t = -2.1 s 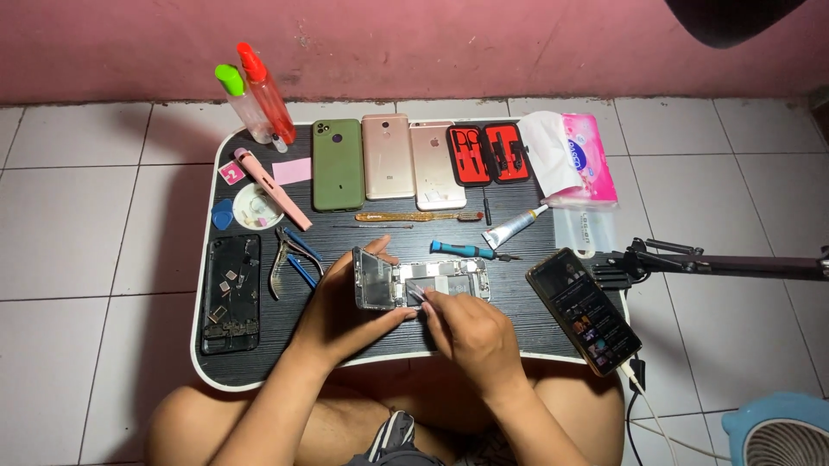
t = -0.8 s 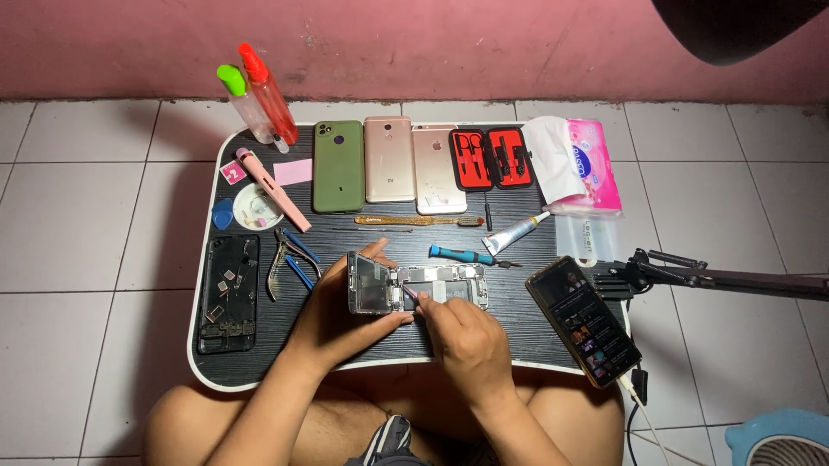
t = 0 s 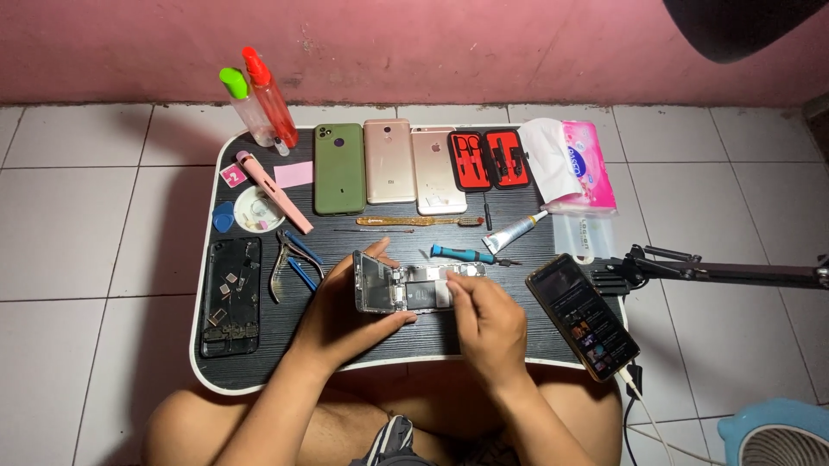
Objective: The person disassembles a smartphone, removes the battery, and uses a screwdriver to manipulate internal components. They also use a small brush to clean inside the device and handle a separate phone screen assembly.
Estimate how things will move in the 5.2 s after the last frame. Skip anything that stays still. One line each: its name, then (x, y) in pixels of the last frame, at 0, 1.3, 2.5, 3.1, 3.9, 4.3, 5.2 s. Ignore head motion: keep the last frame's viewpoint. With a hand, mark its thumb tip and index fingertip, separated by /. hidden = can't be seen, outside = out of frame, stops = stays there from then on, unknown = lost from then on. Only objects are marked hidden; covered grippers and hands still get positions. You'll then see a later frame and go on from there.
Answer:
pink metal tweezers: (452, 277) (493, 268) (462, 236) (456, 242) stops
blue plastic pry tool: (302, 274) (302, 274) (302, 274) (302, 274) (390, 317) (451, 347) (583, 310)
left hand: (411, 322)/(388, 241) (407, 316)/(388, 237) (409, 316)/(390, 238) (401, 331)/(381, 264) (414, 325)/(391, 246) (409, 323)/(394, 267) (409, 322)/(388, 241)
right hand: (454, 289)/(448, 279) (490, 276)/(490, 259) (477, 246)/(467, 236) (273, 308)/(279, 309) (248, 303)/(258, 303) (454, 366)/(456, 347) (597, 315)/(573, 286)

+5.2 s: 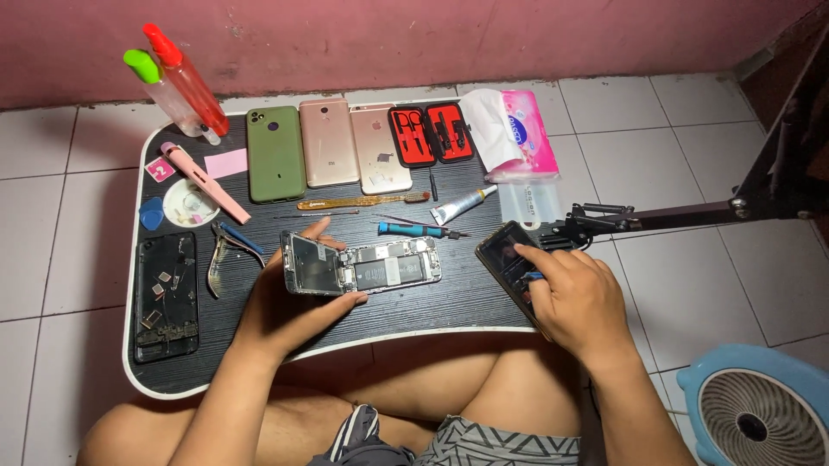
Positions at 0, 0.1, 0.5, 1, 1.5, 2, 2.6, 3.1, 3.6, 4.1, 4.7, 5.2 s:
blue plastic pry tool: (532, 276) (524, 268) (536, 262) (545, 262) (535, 258) (531, 260) (414, 269) (389, 254) (378, 252) (371, 260) (366, 261) (369, 280)
right hand: (545, 278)/(521, 253) (536, 269)/(514, 249) (547, 265)/(527, 243) (558, 268)/(534, 242) (550, 267)/(527, 243) (543, 263)/(523, 243) (399, 271)/(399, 263) (374, 253)/(377, 251) (363, 252)/(369, 251) (355, 258)/(361, 259) (355, 256)/(360, 259) (357, 277)/(364, 276)

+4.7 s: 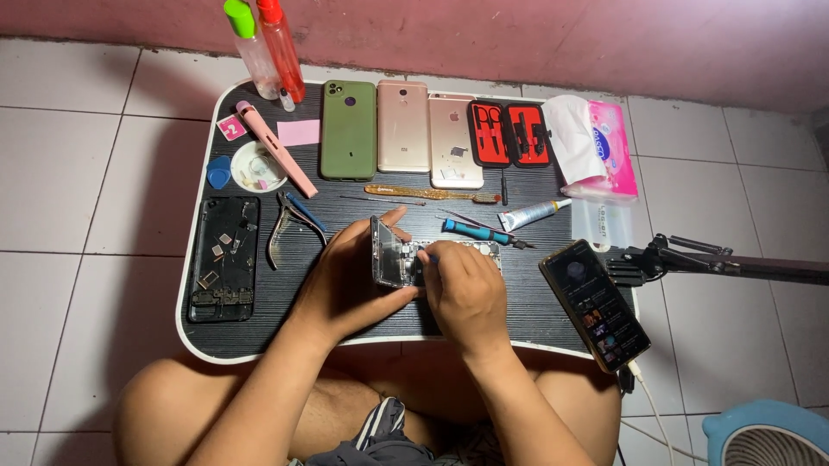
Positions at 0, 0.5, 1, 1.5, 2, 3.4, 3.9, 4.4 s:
opened smartphone with raised screen: (414, 263) (430, 263) (432, 260) (430, 259) (430, 260) (420, 261) stops
blue plastic pry tool: (431, 258) (433, 279) (426, 281) (425, 279) (431, 280) (455, 266) (455, 247) (448, 250)
left hand: (418, 290)/(405, 209) (414, 289)/(401, 217) (411, 285)/(402, 218) (411, 288)/(403, 242) (411, 284)/(406, 258) (423, 295)/(411, 229) stops
right hand: (423, 252)/(428, 255) (425, 275)/(432, 274) (417, 276)/(422, 280) (418, 275)/(423, 279) (423, 275)/(428, 279) (444, 270)/(443, 258) (445, 252)/(443, 242) (443, 254)/(443, 251)

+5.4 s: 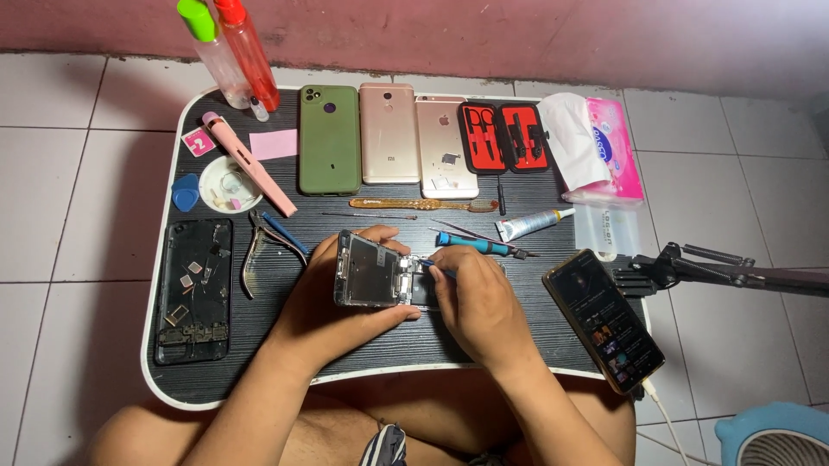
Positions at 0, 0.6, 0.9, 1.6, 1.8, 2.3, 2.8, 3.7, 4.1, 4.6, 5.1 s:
blue plastic pry tool: (440, 268) (433, 265) (440, 268) (432, 266) (430, 264) (514, 297) (505, 281) (484, 264) (483, 262) (484, 272) (492, 269)
right hand: (436, 270)/(438, 267) (434, 270)/(434, 270) (435, 270)/(438, 268) (437, 269)/(437, 269) (434, 270)/(436, 271) (505, 295)/(510, 292) (497, 283)/(498, 276) (498, 273)/(500, 270) (499, 265)/(505, 262) (500, 283)/(496, 276) (516, 280)/(506, 268)

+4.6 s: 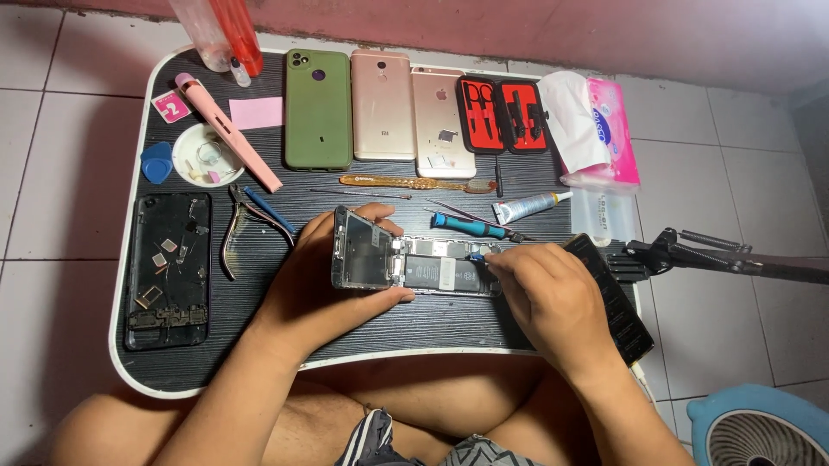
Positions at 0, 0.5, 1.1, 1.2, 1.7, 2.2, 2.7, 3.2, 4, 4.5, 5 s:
left hand: (407, 300)/(392, 221) (406, 300)/(394, 220) (406, 300)/(393, 225) (406, 299)/(393, 222) (407, 301)/(393, 229) (405, 299)/(394, 227) (406, 300)/(394, 224) (408, 299)/(394, 220) (408, 299)/(394, 226) (408, 300)/(394, 235) (413, 298)/(396, 241)
right hand: (498, 268)/(493, 262) (513, 266)/(504, 253) (492, 260)/(493, 249) (490, 257)/(491, 250) (492, 273)/(478, 258) (505, 259)/(496, 250) (503, 246)/(490, 239) (503, 270)/(497, 264) (507, 259)/(506, 260) (507, 263)/(503, 263) (501, 270)/(502, 264)

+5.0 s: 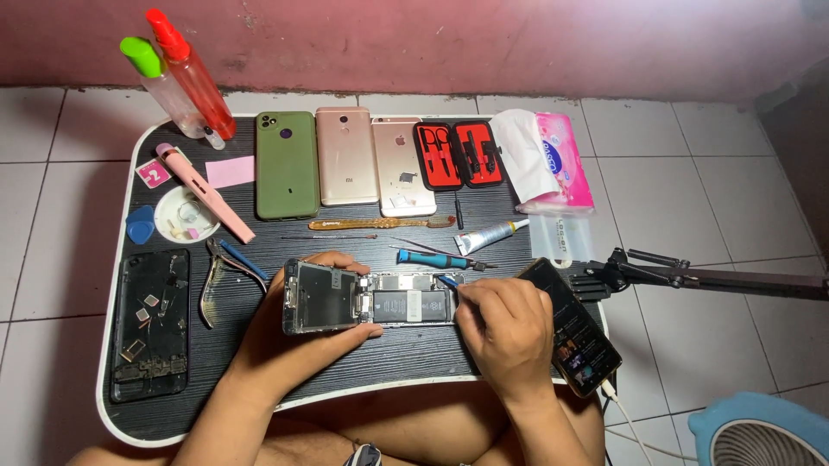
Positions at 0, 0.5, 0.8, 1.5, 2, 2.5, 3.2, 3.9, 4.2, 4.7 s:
blue plastic pry tool: (449, 282) (430, 297) (427, 292) (426, 300) (416, 303) (423, 292) (435, 281) (438, 281) (472, 286) (412, 279)
left hand: (378, 331)/(360, 279) (378, 331)/(361, 279) (378, 331)/(361, 276) (384, 330)/(367, 270) (378, 340)/(359, 280) (379, 339)/(356, 272) (379, 332)/(355, 268) (383, 332)/(358, 256) (391, 331)/(368, 277) (387, 325)/(361, 262)
right hand: (463, 299)/(463, 293) (438, 315)/(439, 304) (437, 308)/(438, 300) (448, 314)/(442, 311) (428, 320)/(431, 317) (435, 309)/(435, 300) (448, 298)/(447, 287) (448, 291)/(446, 283) (462, 286)/(459, 279) (405, 283)/(408, 275)

